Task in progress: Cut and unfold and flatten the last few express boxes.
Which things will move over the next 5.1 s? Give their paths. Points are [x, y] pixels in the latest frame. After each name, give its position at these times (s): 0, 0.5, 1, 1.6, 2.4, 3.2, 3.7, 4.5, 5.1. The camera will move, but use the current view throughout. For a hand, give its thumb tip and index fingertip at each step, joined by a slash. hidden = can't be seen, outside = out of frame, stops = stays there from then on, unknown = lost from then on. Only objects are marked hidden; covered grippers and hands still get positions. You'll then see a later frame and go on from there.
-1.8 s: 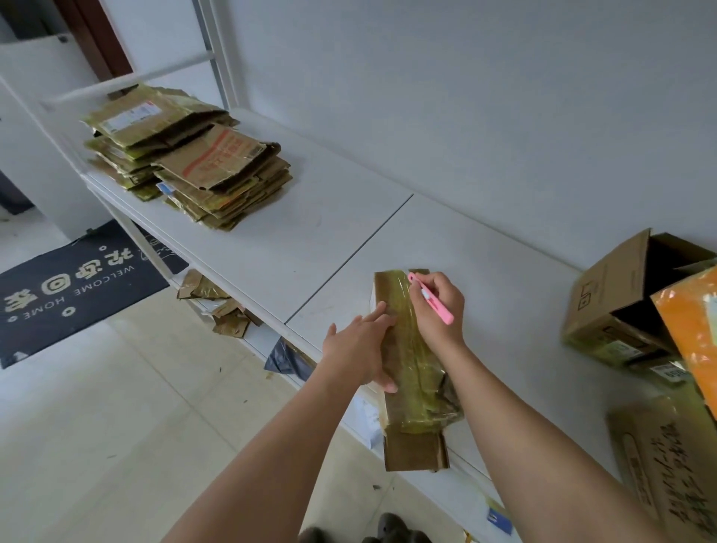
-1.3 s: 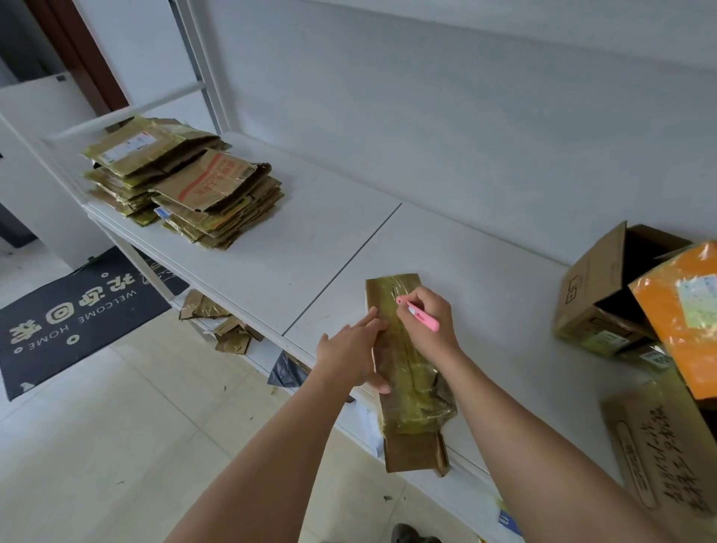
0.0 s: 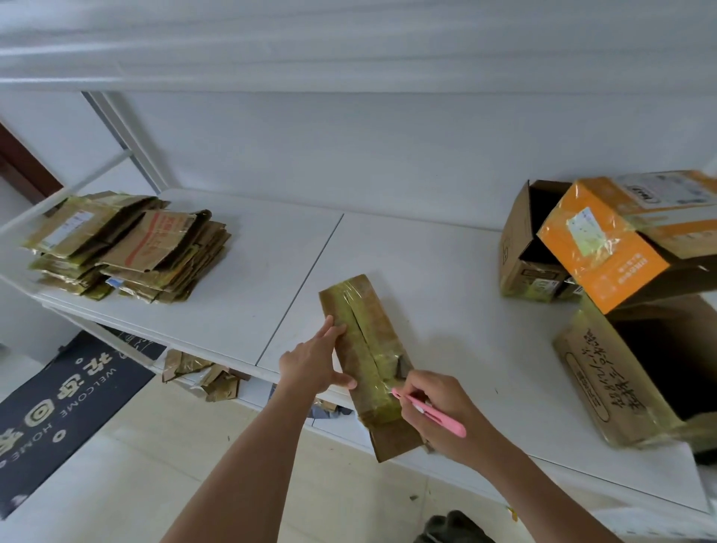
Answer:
tape-covered brown cardboard box: [367, 358] [387, 351] [385, 350] [396, 337] [395, 338] [394, 340] [394, 339] [394, 339] [371, 328]
pink utility knife: [431, 413] [447, 369] [478, 415] [520, 391] [511, 389] [524, 403] [527, 395] [522, 427] [475, 341]
left hand: [356, 384]/[342, 321] [387, 375]/[369, 315] [382, 371]/[380, 323] [438, 361]/[408, 320] [423, 366]/[412, 321] [422, 367]/[412, 322] [422, 367]/[412, 322] [421, 366]/[411, 321] [366, 334]/[316, 337]
right hand: [398, 397]/[405, 408] [417, 366]/[422, 374] [443, 394]/[454, 404] [493, 359]/[491, 362] [485, 365]/[487, 374] [496, 375]/[498, 385] [498, 365]/[495, 373] [488, 396]/[491, 404] [459, 317]/[460, 324]

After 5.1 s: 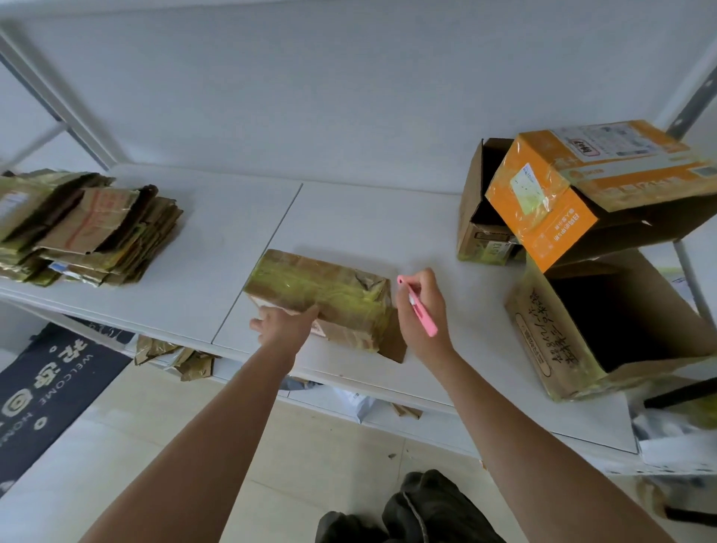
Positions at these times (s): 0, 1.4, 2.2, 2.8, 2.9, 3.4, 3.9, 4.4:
tape-covered brown cardboard box: [322, 300] [338, 315] stops
pink utility knife: [418, 307] [464, 327] [463, 358] [457, 331] [456, 330] [473, 356] [473, 344] [485, 324]
left hand: [315, 306]/[265, 313] [363, 322]/[350, 283] [364, 325]/[350, 284] stops
right hand: [403, 284]/[404, 291] [438, 301]/[437, 309] [426, 333]/[425, 340] [427, 311]/[426, 313] [428, 310]/[427, 314] [436, 335]/[439, 344] [434, 330]/[436, 341] [452, 306]/[446, 315]

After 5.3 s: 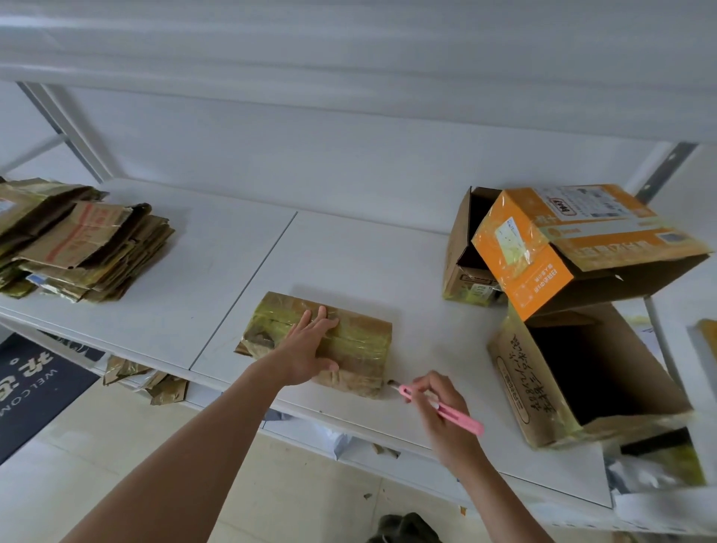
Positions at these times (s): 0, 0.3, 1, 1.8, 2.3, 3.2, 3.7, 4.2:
tape-covered brown cardboard box: [318, 343] [320, 352] [288, 374] [289, 376] [307, 373] [291, 329] [300, 307] [278, 306]
pink utility knife: [440, 409] [445, 385] [406, 363] stops
left hand: [336, 365]/[336, 314] [332, 385]/[347, 340] [283, 367]/[259, 369] [276, 375]/[254, 371] [276, 376]/[254, 365] [253, 352]/[257, 335] [266, 331]/[272, 315] [248, 337]/[249, 322]
right hand: [410, 389]/[411, 398] [450, 371]/[440, 353] [312, 371]/[318, 337] [308, 353]/[326, 362] [344, 345]/[354, 369] [360, 318]/[356, 327] [346, 319]/[377, 313] [356, 332]/[393, 304]

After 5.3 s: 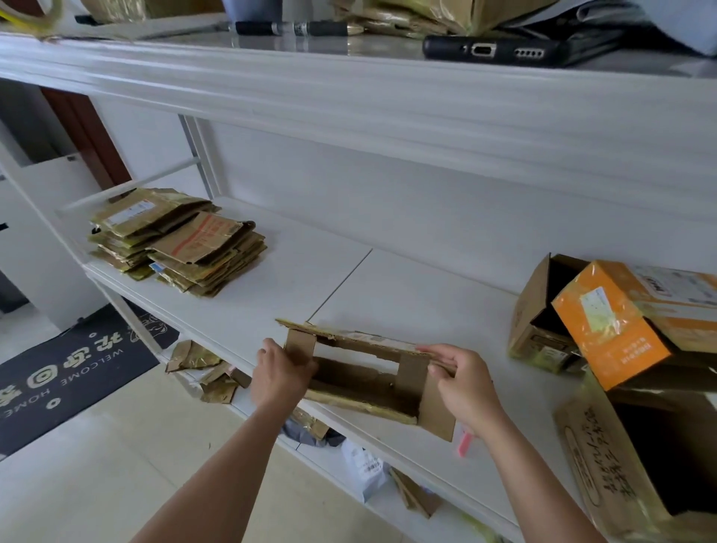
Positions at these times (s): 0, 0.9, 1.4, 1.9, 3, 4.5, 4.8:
tape-covered brown cardboard box: [365, 375] [350, 388] [355, 327] [363, 347] [355, 354] [348, 404] [339, 395]
left hand: [313, 360]/[280, 351] [267, 357]/[274, 365] [257, 294]/[290, 312] [306, 363]/[303, 332] [295, 328]/[290, 346] [270, 410]/[269, 398] [268, 382]/[267, 391]
right hand: [434, 366]/[412, 348] [409, 378]/[422, 355] [446, 323]/[442, 315] [418, 361]/[430, 345] [415, 364]/[433, 350] [379, 439]/[378, 398] [379, 434]/[380, 389]

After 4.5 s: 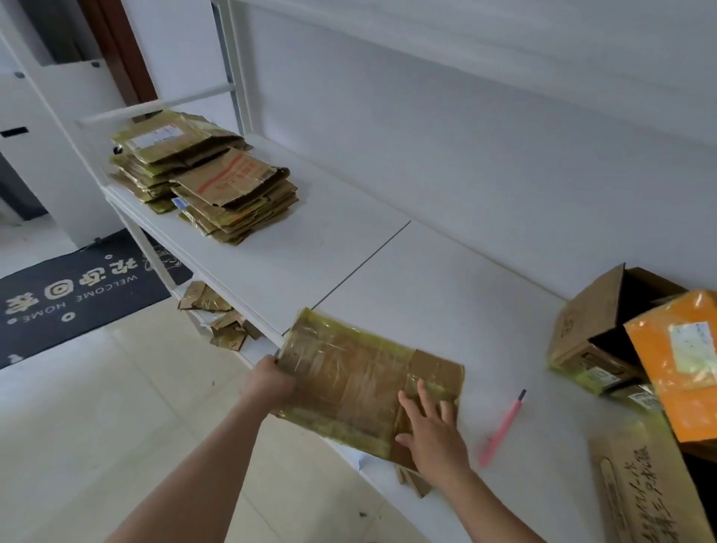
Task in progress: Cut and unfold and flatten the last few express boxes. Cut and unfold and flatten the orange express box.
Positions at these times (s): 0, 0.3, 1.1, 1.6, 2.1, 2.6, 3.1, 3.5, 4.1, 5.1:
tape-covered brown cardboard box: [367, 387] [356, 376] [120, 178] [129, 107] [135, 120] [147, 136] [159, 144] [158, 144] [143, 130] hidden
left hand: [286, 380]/[285, 366] [287, 350]/[285, 360] [107, 261]/[97, 256] [96, 140]/[84, 123] [127, 135]/[138, 130] [147, 158]/[153, 143] [162, 168]/[174, 146] [162, 168]/[173, 146] [149, 171]/[160, 140] [296, 353]/[337, 310]
right hand: [396, 429]/[400, 386] [397, 425]/[404, 378] [162, 236]/[201, 188] [171, 140]/[197, 121] [172, 145]/[192, 129] [182, 172]/[204, 159] [188, 172]/[199, 151] [184, 166]/[201, 153] [156, 158]/[179, 135] [318, 396]/[379, 384]

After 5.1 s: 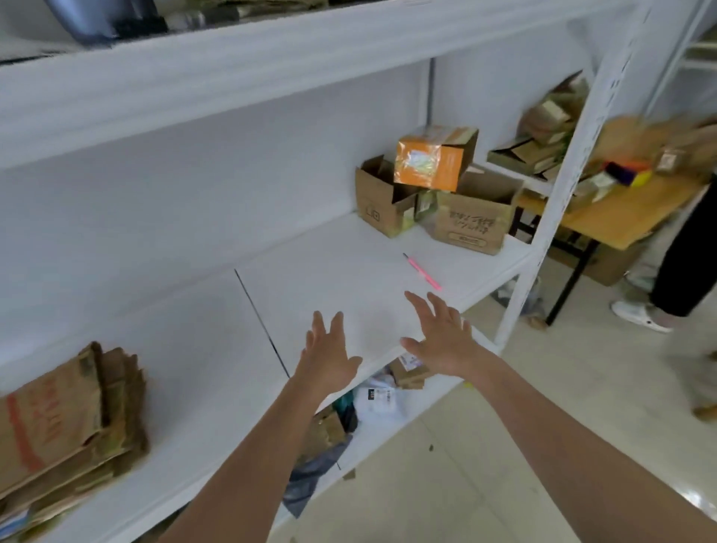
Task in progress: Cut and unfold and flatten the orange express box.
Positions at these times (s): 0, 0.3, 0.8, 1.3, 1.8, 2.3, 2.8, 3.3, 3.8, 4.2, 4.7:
pink utility knife: [423, 272] [423, 272] [423, 272] [423, 272] [423, 272] [423, 272] [423, 272] [423, 272] [423, 272] [423, 272] [414, 250]
orange cardboard box: [435, 157] [435, 157] [435, 157] [443, 151] [362, 239] [360, 270] [349, 279] [366, 280] [382, 307] [374, 313] [370, 314]
left hand: [356, 352]/[335, 308] [411, 295]/[391, 259] [448, 203]/[419, 181] [428, 194]/[397, 188] [344, 213]/[329, 236] [343, 269]/[325, 273] [309, 283]/[282, 297] [331, 260]/[319, 278] [339, 297]/[333, 317] [348, 301]/[319, 322] [340, 304]/[319, 317]
right hand: [401, 335]/[407, 289] [458, 292]/[467, 255] [476, 202]/[483, 175] [445, 167]/[440, 151] [411, 234]/[395, 239] [401, 272]/[399, 273] [390, 246]/[383, 260] [391, 231]/[380, 238] [392, 267]/[387, 275] [389, 269]/[389, 284] [422, 254]/[410, 254]

